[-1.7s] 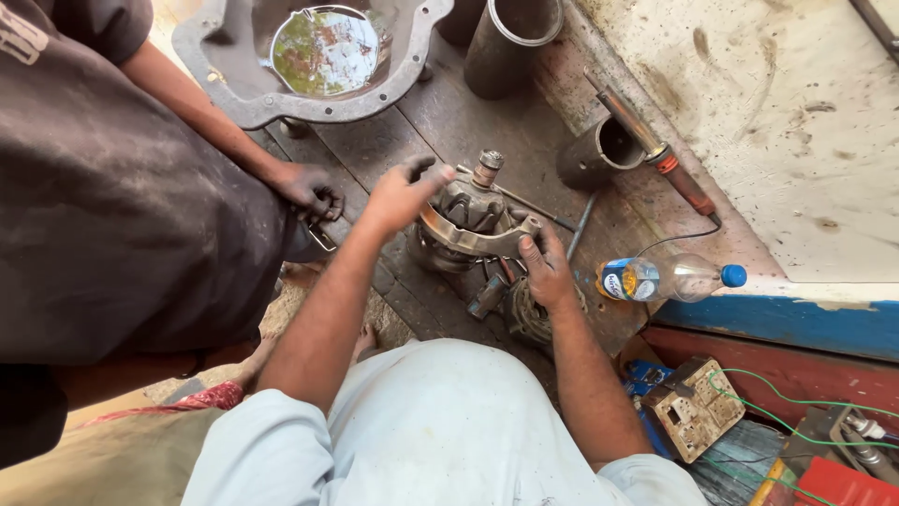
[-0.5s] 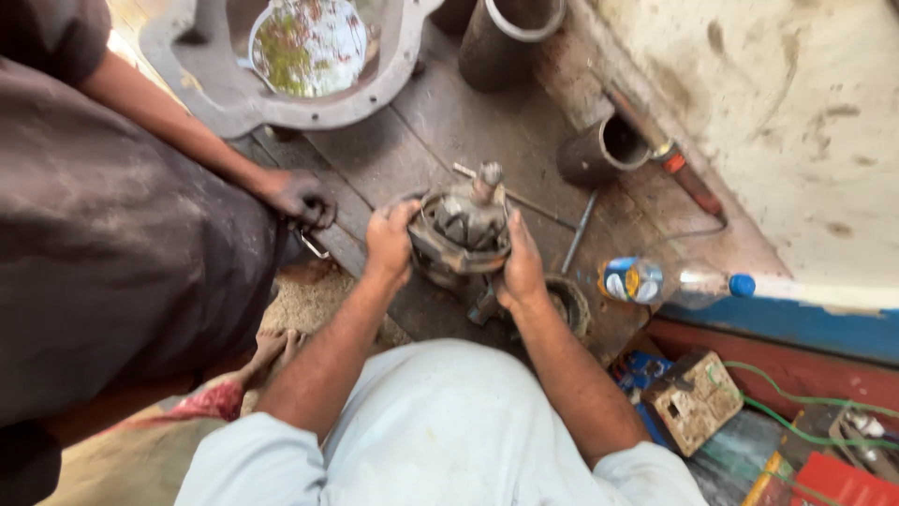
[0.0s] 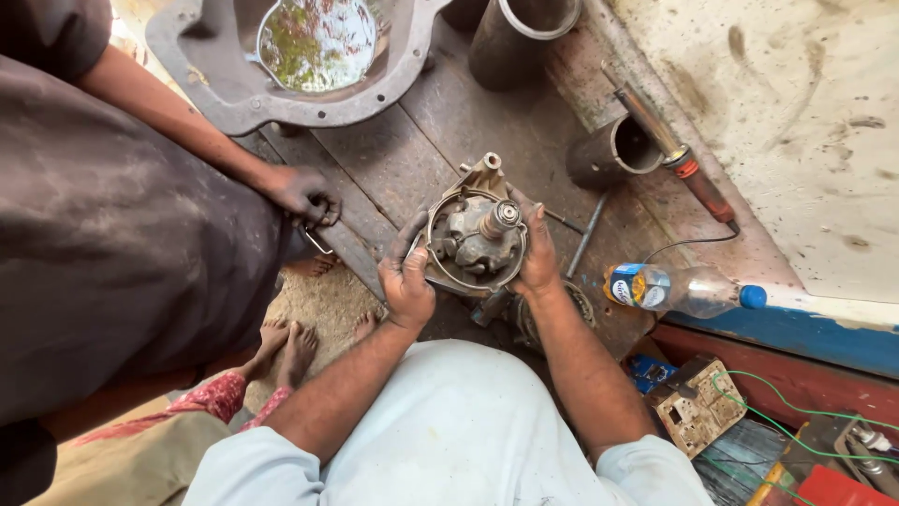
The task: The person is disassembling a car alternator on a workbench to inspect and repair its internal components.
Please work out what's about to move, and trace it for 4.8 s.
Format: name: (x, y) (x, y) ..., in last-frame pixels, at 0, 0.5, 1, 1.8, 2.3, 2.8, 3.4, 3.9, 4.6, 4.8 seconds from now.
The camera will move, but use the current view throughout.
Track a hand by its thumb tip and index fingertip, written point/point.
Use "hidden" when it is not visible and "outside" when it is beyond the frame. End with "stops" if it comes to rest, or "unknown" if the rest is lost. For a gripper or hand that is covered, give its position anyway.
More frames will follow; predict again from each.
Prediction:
alternator housing with rotor: (476, 238) (467, 242) (461, 254) (498, 241) stops
thin metal file: hidden hidden hidden (523, 257) (523, 257) (523, 257) (523, 257) (520, 242) (478, 344) (503, 370)
left hand: (419, 249)/(423, 216) (408, 245)/(415, 210) (404, 249)/(393, 201) (404, 293)/(400, 281) (440, 339)/(435, 323) (473, 252)/(470, 256) (465, 255)/(461, 257) (466, 247)/(463, 248) (430, 336)/(422, 329) (435, 358)/(429, 346)
right hand: (542, 205)/(497, 185) (532, 217)/(496, 188) (563, 245)/(537, 214) (643, 505)/(643, 461) unknown

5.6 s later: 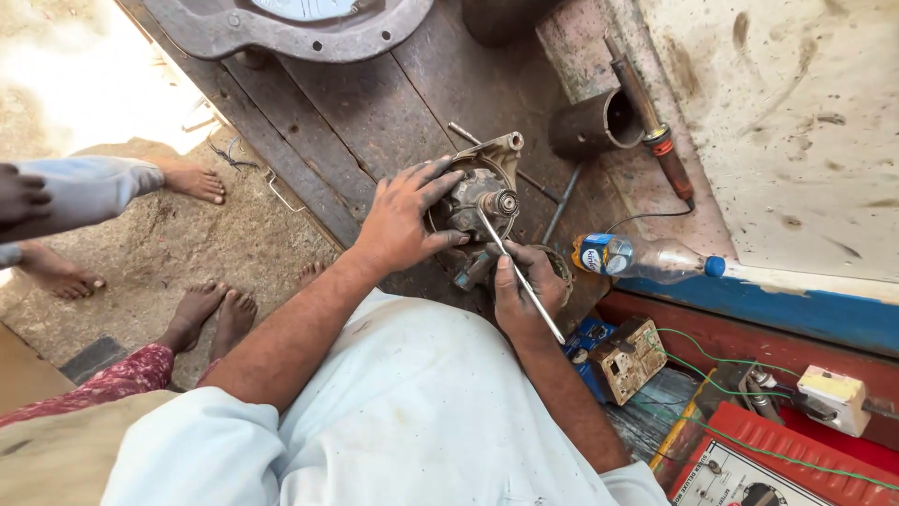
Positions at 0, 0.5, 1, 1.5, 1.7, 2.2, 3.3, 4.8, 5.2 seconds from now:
alternator housing with rotor: (475, 201) (475, 202) (473, 201) (475, 201) (470, 192) (463, 166) (458, 148) (448, 146) (447, 143)
thin metal file: (521, 277) (511, 273) (506, 271) (506, 271) (541, 289) (584, 242) (581, 193) (641, 180) (539, 167)
left hand: (459, 245)/(457, 172) (462, 246)/(457, 180) (459, 245)/(454, 178) (461, 245)/(457, 177) (476, 245)/(447, 158) (447, 212)/(454, 125) (470, 199)/(443, 112) (456, 192)/(448, 104) (441, 213)/(424, 110)
right hand: (503, 259)/(506, 247) (496, 259)/(499, 249) (491, 258)/(495, 247) (491, 260)/(494, 250) (518, 273)/(522, 261) (551, 216)/(550, 213) (523, 164)/(525, 167) (596, 154)/(585, 160) (528, 168)/(540, 165)

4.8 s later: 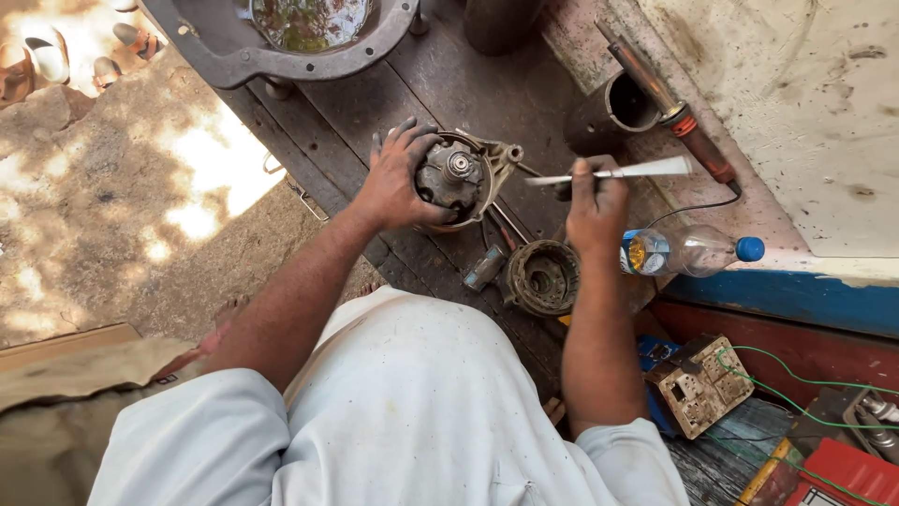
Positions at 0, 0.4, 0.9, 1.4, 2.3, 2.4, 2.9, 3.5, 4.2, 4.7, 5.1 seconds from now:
alternator housing with rotor: (452, 179) (449, 175) (456, 168) (467, 151) (444, 137) stops
thin metal file: (607, 173) (537, 185) hidden hidden hidden hidden hidden hidden hidden hidden hidden
left hand: (448, 214)/(434, 134) (431, 233)/(408, 140) (351, 263)/(332, 247) (361, 272)/(352, 256) (173, 13)/outside (256, 53)/(255, 19) (298, 361)/(279, 355) (306, 285)/(277, 277) (306, 362)/(282, 356) (315, 327)/(293, 318) (278, 291)/(259, 289)
right hand: (575, 161)/(570, 171) (536, 194)/(550, 190) (537, 198)/(546, 189) (468, 192)/(494, 157) (472, 185)/(488, 140) (481, 204)/(494, 165) (467, 271)/(464, 243) (414, 279)/(396, 243) (448, 277)/(440, 253) (438, 291)/(427, 266) (440, 282)/(428, 261)

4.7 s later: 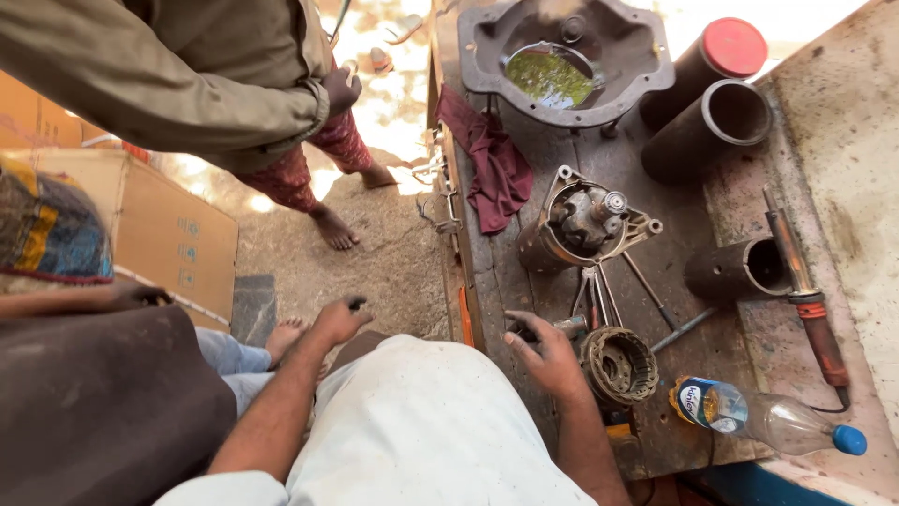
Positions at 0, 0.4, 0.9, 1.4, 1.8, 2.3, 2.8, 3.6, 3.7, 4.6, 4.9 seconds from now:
plastic bottle with blue cap: (764, 419) (764, 419) (764, 419) (764, 419) (764, 419) (764, 419) (764, 419) (764, 419) (764, 419) outside outside
blue-grey cable with red and blue wire ends: (339, 25) (339, 25) (339, 25) (339, 25) (372, 204) (404, 240) (560, 213) (522, 272) (542, 274) (507, 272) (454, 272)
left hand: (372, 317)/(360, 300) (376, 265)/(360, 257) (391, 247)/(371, 238) (394, 215)/(423, 182) (397, 192)/(412, 180) (444, 243)/(430, 251) (419, 230)/(420, 238) (474, 325)/(469, 326) (470, 323)/(475, 322) (405, 248)/(391, 264) (391, 273)/(387, 269)
right hand: (503, 340)/(506, 317) (510, 333)/(509, 312) (523, 334)/(519, 314) (521, 333)/(518, 314) (522, 335)/(519, 316) (480, 271)/(471, 254) (585, 306)/(569, 302) (501, 345)/(503, 344) (505, 344)/(507, 338) outside outside

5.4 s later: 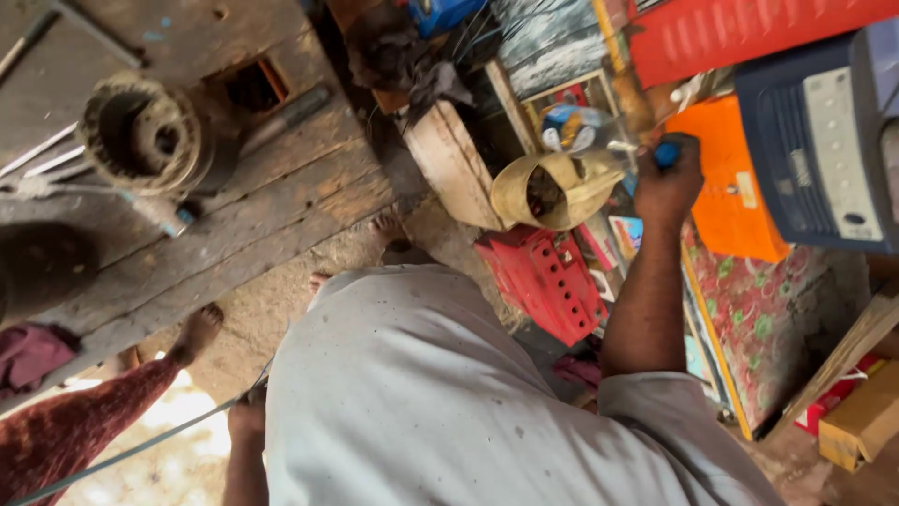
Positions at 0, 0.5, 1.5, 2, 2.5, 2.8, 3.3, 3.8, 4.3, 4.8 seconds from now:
plastic bottle with blue cap: (607, 138) (593, 265) hidden hidden hidden hidden hidden outside outside hidden
blue-grey cable with red and blue wire ends: (183, 426) (193, 425) (130, 403) (185, 414) (176, 420) (168, 425) (201, 416) (181, 398) (174, 403) (56, 481)
left hand: (262, 382)/(264, 382) (268, 363)/(271, 365) (266, 363)/(262, 367) (281, 354)/(282, 357) (230, 382)/(242, 383) (234, 388)/(237, 383) (278, 385)/(288, 385) (280, 344)/(289, 344) (245, 343)/(257, 340) (129, 390)/(158, 375)
right hand: (649, 143)/(671, 137) (642, 264)/(650, 251) (621, 287)/(627, 273) (502, 229)/(498, 215) (273, 163)/(278, 137) (173, 72)/(201, 57) (130, 140)/(154, 134) outside outside (121, 272)/(119, 268)

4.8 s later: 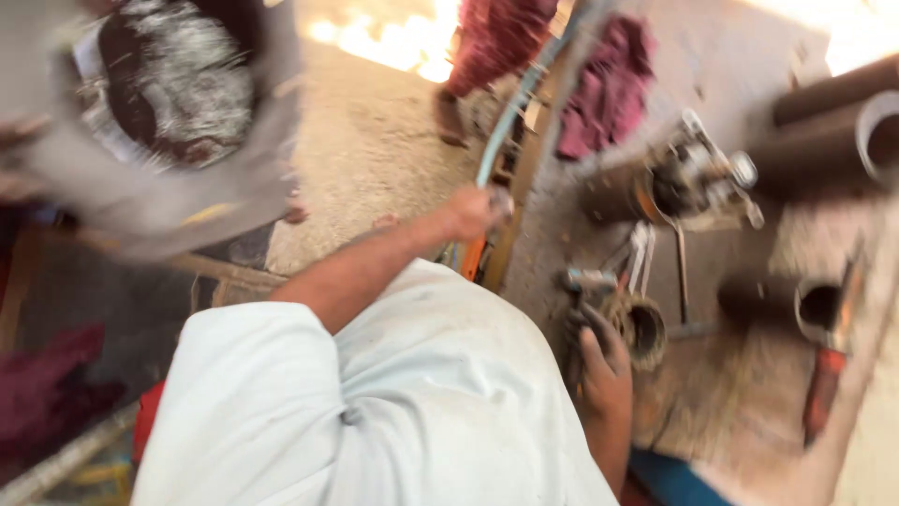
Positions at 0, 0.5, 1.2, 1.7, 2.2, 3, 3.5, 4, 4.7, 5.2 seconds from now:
blue-grey cable with red and blue wire ends: (497, 141) (605, 146) (599, 235) (608, 251) (596, 231) (588, 227) (587, 226) (593, 227) (588, 227) (584, 227)
left hand: (511, 213)/(501, 218) (661, 167)/(661, 196) (666, 314)/(664, 314) (701, 307)/(694, 298) (707, 300)/(706, 292) stops
right hand: (593, 331)/(589, 310) (586, 343)/(596, 324) (687, 447)/(681, 444) (714, 390)/(724, 382) (700, 338)/(705, 340) (699, 329)/(700, 331) (701, 332)/(701, 332) (697, 339)/(695, 341) (684, 324)/(683, 324) (687, 326)/(684, 326)

